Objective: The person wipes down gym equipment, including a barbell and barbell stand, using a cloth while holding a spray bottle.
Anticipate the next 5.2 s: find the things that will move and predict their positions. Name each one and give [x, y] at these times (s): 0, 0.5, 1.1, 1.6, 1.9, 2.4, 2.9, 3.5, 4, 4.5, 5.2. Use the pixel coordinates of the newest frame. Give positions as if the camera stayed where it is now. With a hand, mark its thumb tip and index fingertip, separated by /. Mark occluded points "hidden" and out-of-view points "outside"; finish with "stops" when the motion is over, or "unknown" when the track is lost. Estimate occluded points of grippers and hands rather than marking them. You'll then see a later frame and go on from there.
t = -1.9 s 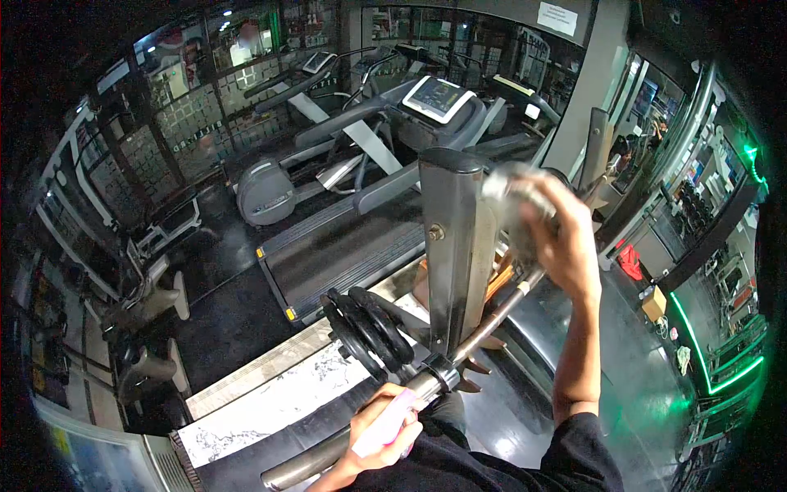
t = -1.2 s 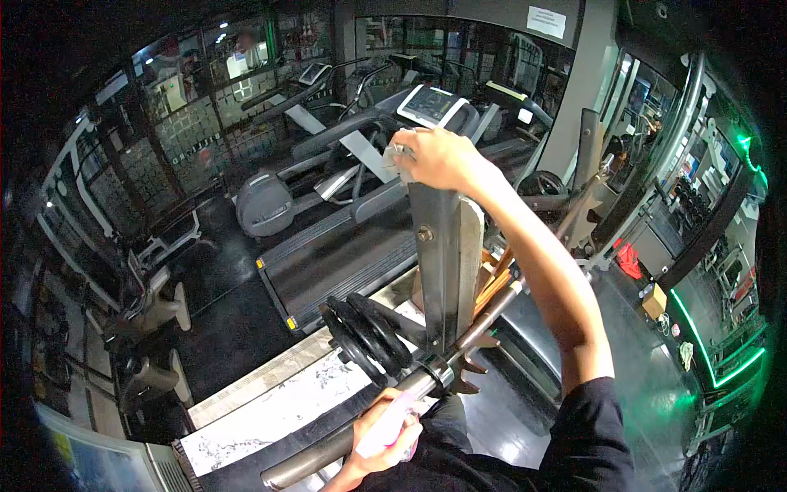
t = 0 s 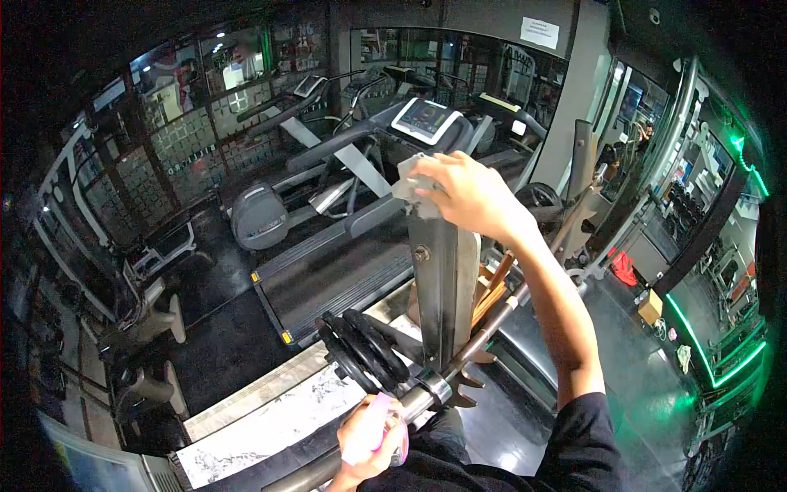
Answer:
grey cleaning cloth: [414, 184] [382, 185] [453, 206] [471, 301] [483, 345] [462, 228] [468, 339] [466, 302] [474, 192] [405, 180] [455, 211]
spray bottle with pink nozzle: [379, 430] [379, 423] [376, 415] [380, 415] [380, 411] [385, 404] [379, 396] [387, 399] [380, 404] [382, 405] [371, 413]
left hand: [400, 425]/[390, 398] [401, 415]/[387, 385] [397, 409]/[384, 379] [401, 411]/[389, 389] [398, 408]/[385, 390] [410, 408]/[389, 375] [406, 400]/[389, 370] [403, 401]/[393, 380] [403, 404]/[386, 383] [404, 403]/[389, 379] [394, 400]/[377, 382]
right hand: [427, 189]/[416, 171] [384, 182]/[380, 167] [478, 241]/[457, 213] [481, 319]/[471, 294] [494, 341]/[485, 327] [483, 253]/[465, 220] [484, 353]/[472, 330] [467, 336]/[460, 324] [496, 225]/[469, 199] [421, 179]/[413, 162] [470, 235]/[454, 206]

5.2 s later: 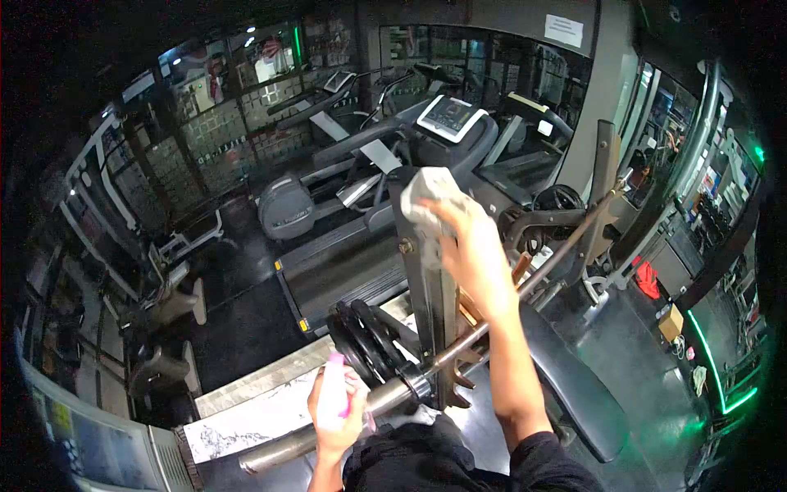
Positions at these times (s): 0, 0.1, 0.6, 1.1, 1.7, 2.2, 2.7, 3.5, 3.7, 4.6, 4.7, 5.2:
grey cleaning cloth: [428, 203] [438, 234] [457, 338] [415, 361] [410, 364] [431, 406] [452, 396] [478, 380] [443, 347] [499, 313] [492, 331] [491, 331]
spray bottle with pink nozzle: [336, 394] [332, 396] [383, 421] [421, 466] [434, 486] outside outside outside [466, 489] [502, 440] [508, 434] [514, 409]
left hand: [361, 385]/[345, 364] [353, 384]/[341, 370] [395, 402]/[379, 392] [430, 445]/[413, 444] [440, 469]/[429, 465] [448, 485]/[434, 480] outside/[433, 489] [467, 479]/[454, 474] [476, 471]/[463, 466] [507, 421]/[495, 418] [509, 416]/[497, 413] [516, 391]/[503, 394]
right hand: [445, 227]/[427, 197] [460, 274]/[433, 238] [467, 353]/[457, 331] [427, 363]/[418, 349] [418, 365]/[412, 350] [435, 387]/[427, 383] [450, 382]/[442, 375] [481, 377]/[475, 361] [448, 367]/[436, 355] [513, 326]/[498, 320] [506, 326]/[492, 321] [506, 324]/[493, 330]

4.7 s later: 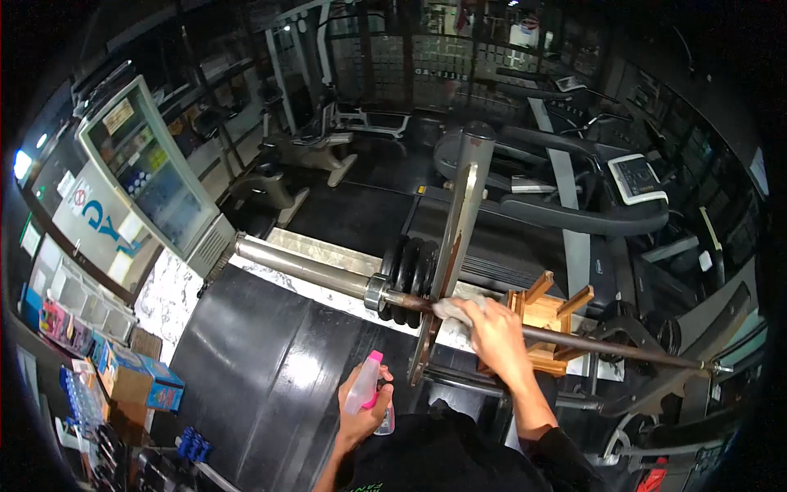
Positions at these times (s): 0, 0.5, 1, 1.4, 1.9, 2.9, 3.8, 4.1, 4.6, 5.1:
grey cleaning cloth: [455, 310] [462, 319] [448, 307] [513, 239] [456, 256] [481, 230] [497, 207] [479, 196] [462, 263] [478, 191]
spray bottle with pink nozzle: [368, 390] [402, 390] [420, 379] [423, 393] [425, 389] [415, 391] [418, 387] [419, 389] [421, 385] [434, 383]
left hand: [388, 382]/[383, 366] [422, 380]/[412, 370] [439, 370]/[431, 360] [444, 384]/[434, 373] [447, 379]/[437, 369] [435, 382]/[425, 371] [439, 378]/[430, 368] [437, 379]/[428, 368] [441, 377]/[433, 368] [454, 374]/[446, 364]
right hand: [472, 323]/[459, 299] [482, 331]/[465, 320] [470, 319]/[455, 307] [526, 229]/[522, 211] [466, 277]/[460, 254] [492, 224]/[495, 211] [518, 199]/[519, 185] [482, 195]/[501, 172] [463, 277]/[468, 241] [473, 204]/[500, 169]

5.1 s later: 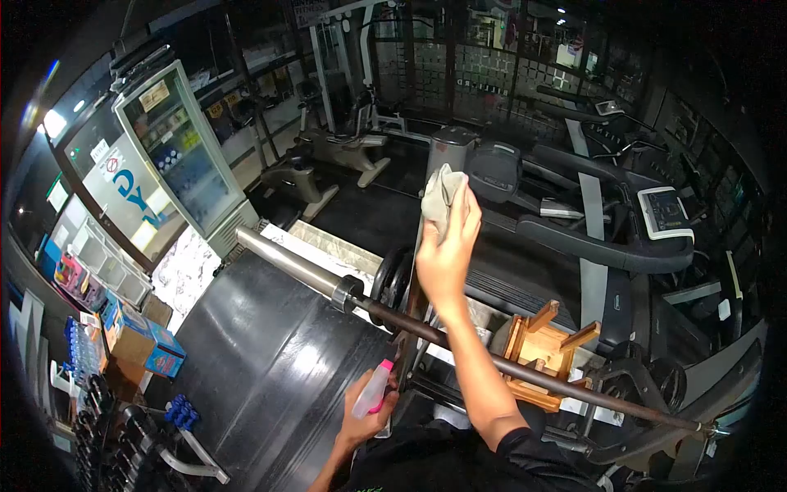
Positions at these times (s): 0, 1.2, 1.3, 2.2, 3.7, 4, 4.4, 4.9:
grey cleaning cloth: [440, 199] [412, 347] [401, 353] [409, 348] [395, 371] [420, 360] [390, 367] [392, 355]
spray bottle with pink nozzle: [375, 394] [349, 393] [352, 396] [339, 400] [314, 411] stops
left hand: [397, 390]/[393, 377] [370, 392]/[366, 380] [373, 396]/[371, 384] [357, 400]/[354, 391] [332, 411]/[329, 401] stops
right hand: [434, 213]/[467, 177] [420, 332]/[431, 322] [410, 335]/[422, 322] [415, 344]/[423, 331] [399, 369]/[405, 355] [427, 353]/[441, 338] [402, 375]/[397, 355] [405, 371]/[395, 347]

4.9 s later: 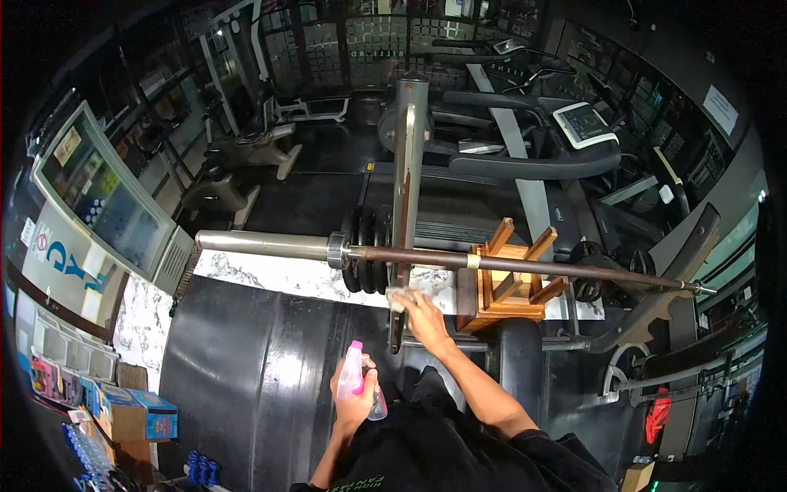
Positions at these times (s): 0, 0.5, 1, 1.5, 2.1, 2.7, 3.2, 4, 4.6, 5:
grey cleaning cloth: [396, 299] [401, 303] [411, 321] [392, 270] [401, 296] [396, 298] [418, 334] [494, 270] [509, 231] [526, 227]
spray bottle with pink nozzle: [357, 375] [366, 374] [356, 375] [353, 373] [350, 370] [356, 369] [373, 362] [435, 315] [477, 319] [476, 306]
left hand: [374, 367]/[369, 356] [383, 366]/[376, 355] [372, 367]/[366, 356] [368, 365]/[361, 353] [364, 360]/[359, 352] [370, 359]/[364, 348] [391, 353]/[386, 344] [457, 306]/[445, 293] [489, 300]/[474, 292] [489, 287]/[476, 281]
right hand: [413, 310]/[397, 290] [409, 302]/[394, 293] [420, 307]/[407, 294] [401, 274]/[396, 259] [413, 307]/[393, 299] [408, 297]/[397, 280] [428, 304]/[415, 303] [521, 235]/[492, 237] [521, 212]/[493, 216] [539, 203]/[513, 209]

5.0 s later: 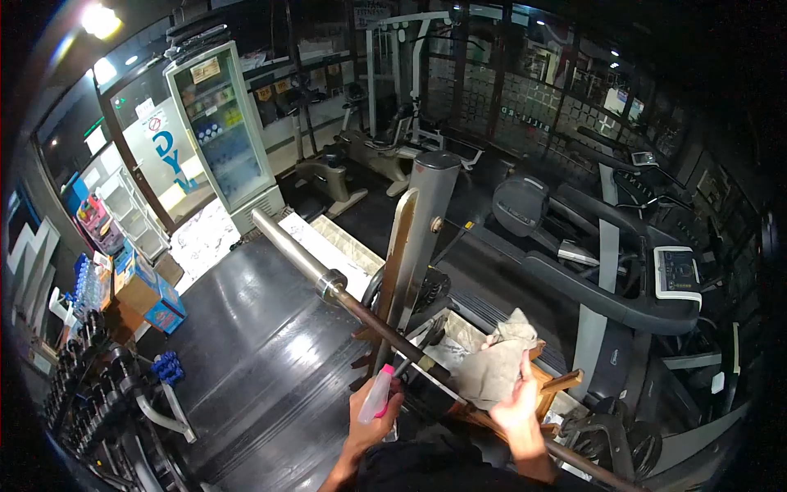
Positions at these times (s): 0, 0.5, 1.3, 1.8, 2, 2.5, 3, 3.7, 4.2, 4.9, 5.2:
grey cleaning cloth: [497, 363] [517, 334] [520, 339] [506, 323] [502, 314] [452, 178] [406, 288] [443, 218] [443, 208] [429, 146] [461, 164]
spray bottle with pink nozzle: [378, 397] [404, 376] [413, 360] [435, 362] [441, 371] [463, 395] [438, 402] [432, 413] [437, 409] [437, 412] [434, 420]
left hand: [402, 392]/[396, 379] [432, 373]/[415, 360] [435, 352]/[425, 339] [452, 349]/[445, 338] [459, 356]/[452, 345] [479, 384]/[475, 374] [455, 391]/[447, 378] [450, 402]/[443, 391] [454, 398]/[446, 387] [454, 397]/[449, 387] [450, 406]/[445, 398]
right hand: [529, 346]/[495, 337] [534, 314]/[503, 318] [538, 319]/[510, 321] [524, 306]/[497, 305] [519, 300]/[491, 297] [449, 199]/[465, 166] [419, 302]/[407, 284] [447, 235]/[448, 217] [449, 221]/[447, 205] [446, 144]/[436, 130] [468, 168]/[471, 151]

